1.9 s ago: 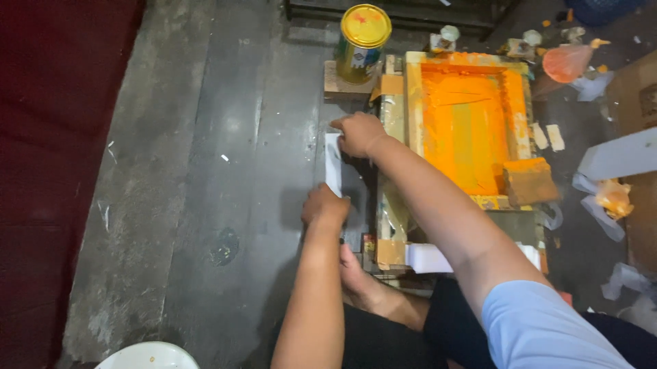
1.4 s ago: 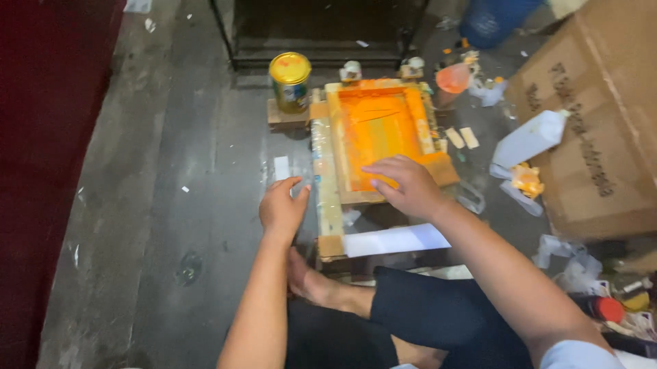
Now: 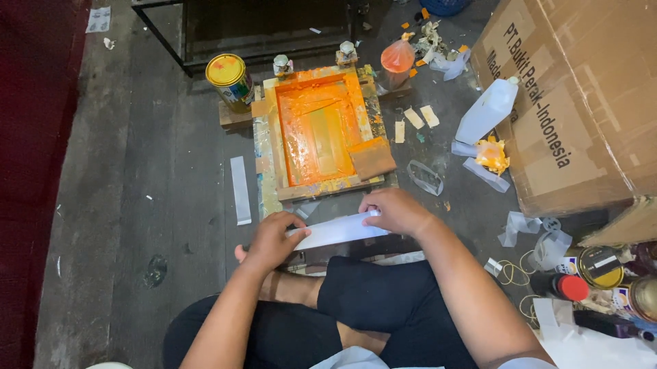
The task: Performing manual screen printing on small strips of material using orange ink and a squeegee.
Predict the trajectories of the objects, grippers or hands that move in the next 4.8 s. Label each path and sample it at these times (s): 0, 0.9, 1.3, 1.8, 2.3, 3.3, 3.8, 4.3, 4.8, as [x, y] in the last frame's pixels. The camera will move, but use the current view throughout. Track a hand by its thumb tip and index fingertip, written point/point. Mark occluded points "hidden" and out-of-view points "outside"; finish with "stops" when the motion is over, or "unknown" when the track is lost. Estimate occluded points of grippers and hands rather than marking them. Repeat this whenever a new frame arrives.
translucent white strip: [337, 231] [313, 202] [288, 194] [292, 180] [318, 180] [346, 191] [342, 186] [342, 189] [352, 182]
left hand: [307, 233]/[304, 228] [210, 218]/[273, 180] [242, 194]/[282, 176] [309, 210]/[299, 197] [316, 231]/[313, 193] [310, 235]/[321, 217] [310, 231]/[306, 228] [299, 217]/[310, 213] [314, 225]/[314, 211]
right hand: [368, 220]/[362, 213] [331, 204]/[332, 199] [329, 202]/[330, 198] [321, 223]/[321, 217] [322, 219]/[324, 216] [371, 166]/[375, 160] [381, 161]/[380, 156] [393, 157]/[382, 154] [381, 161]/[377, 146]

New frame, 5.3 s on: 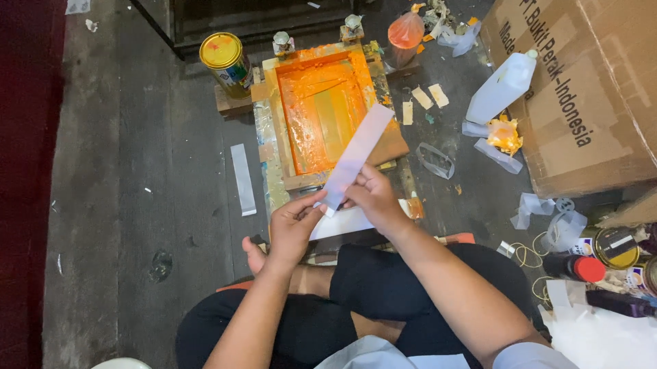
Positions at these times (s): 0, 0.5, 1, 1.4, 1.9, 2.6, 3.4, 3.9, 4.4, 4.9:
translucent white strip: [356, 157] [346, 167] [368, 165] [363, 172] [327, 204] [322, 202] [336, 150] stops
wooden screen frame with orange ink: [323, 115] [323, 115] [323, 115] [323, 115] [322, 116] [320, 105] [313, 75] stops
wooden squeegee: [388, 145] [388, 145] [388, 145] [388, 145] [373, 149] [368, 123] [367, 51] [365, 44] [373, 49] [370, 53]
left hand: [325, 208]/[321, 192] [325, 208]/[320, 190] [333, 215]/[332, 199] [332, 223]/[332, 202] [310, 225]/[310, 200] [293, 225]/[296, 206] [340, 201]/[333, 176] [346, 198]/[340, 183] stops
right hand: [344, 189]/[342, 165] [337, 200]/[334, 173] [386, 152]/[392, 137] [386, 151]/[389, 135] [373, 176]/[374, 131] [375, 152]/[381, 137] [370, 102]/[380, 88] [371, 107]/[380, 94] stops

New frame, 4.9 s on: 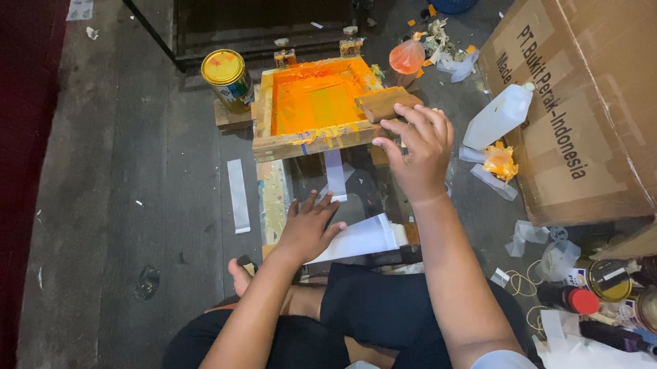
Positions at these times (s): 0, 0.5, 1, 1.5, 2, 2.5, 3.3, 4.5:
translucent white strip: [335, 172] [334, 173] [334, 194] [334, 194] hidden hidden hidden hidden
wooden screen frame with orange ink: [318, 104] [319, 105] [321, 115] [324, 131] [323, 137] stops
wooden squeegee: [387, 105] [387, 105] [382, 122] [379, 158] [378, 170] [379, 159] [332, 135] [324, 112]
left hand: [345, 222]/[338, 205] [344, 223]/[337, 205] [315, 211]/[316, 207] [279, 196]/[262, 168] [294, 203]/[276, 184] stops
right hand: [375, 137]/[384, 125] [374, 137]/[384, 126] [375, 156]/[387, 127] [378, 191]/[373, 148] [376, 204]/[368, 155] [383, 168]/[376, 150] [342, 140]/[326, 130] [332, 119]/[322, 114]

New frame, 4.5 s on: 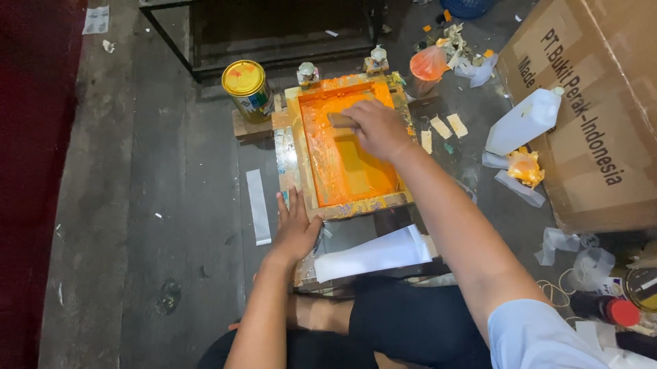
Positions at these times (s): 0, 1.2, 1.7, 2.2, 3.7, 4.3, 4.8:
wooden squeegee: [348, 120] [354, 139] [354, 139] [362, 192] [351, 144] [351, 155] [358, 163]
right hand: [356, 127]/[346, 123] [362, 150]/[350, 148] [365, 146]/[348, 137] [373, 196]/[355, 194] [359, 151]/[342, 146] [361, 162]/[347, 154] [368, 167]/[352, 169]

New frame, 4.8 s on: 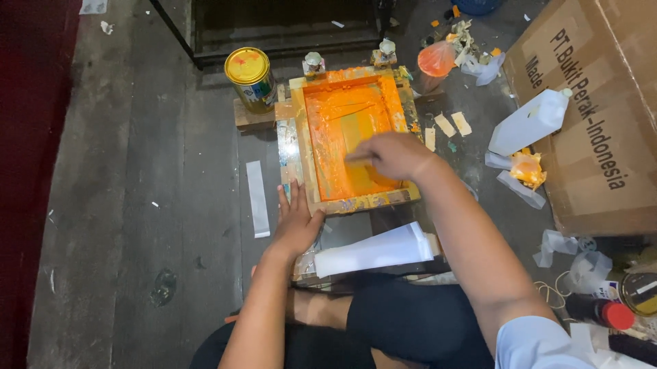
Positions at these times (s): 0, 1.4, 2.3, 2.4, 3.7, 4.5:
wooden squeegee: [363, 158] [351, 124] [362, 161] [355, 134] [352, 139] [380, 177]
right hand: [373, 163]/[357, 164] [361, 133]/[346, 122] [375, 164]/[354, 161] [369, 143]/[349, 132] [366, 146]/[345, 133] [392, 185]/[369, 172]

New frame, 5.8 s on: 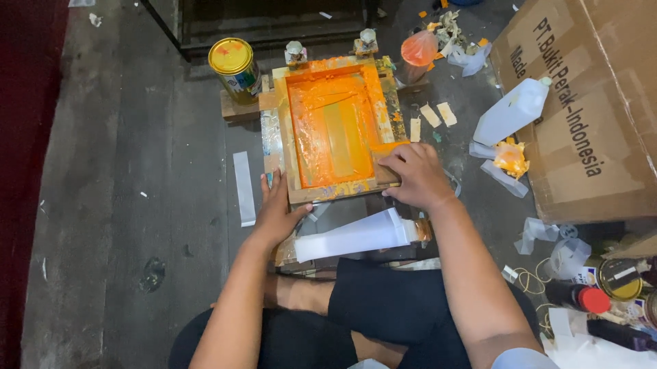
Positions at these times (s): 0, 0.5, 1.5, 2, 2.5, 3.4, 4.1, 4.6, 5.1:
translucent white strip: hidden [347, 171] [347, 171] [346, 163] [346, 163] [364, 200] [336, 175] [336, 161] [341, 165]
wooden screen frame with orange ink: [335, 129] [335, 110] [332, 91] [332, 92] [332, 92] [335, 108] [333, 127] stops
wooden squeegee: [388, 164] [399, 124] [405, 88] [403, 88] [403, 88] [397, 116] [393, 157] stops
left hand: [314, 207]/[285, 175] [309, 205]/[287, 170] [317, 200]/[307, 178] [340, 213]/[343, 197] [332, 208]/[335, 207] [288, 197]/[287, 189] [279, 190]/[276, 181] [278, 188]/[274, 181] [291, 192]/[287, 185]
right hand: [389, 191]/[383, 165] [391, 158]/[397, 134] [393, 121]/[401, 91] [392, 125]/[397, 99] [394, 125]/[398, 99] [391, 158]/[396, 121] [386, 197]/[376, 152] [313, 212]/[316, 189] [305, 190]/[309, 175]

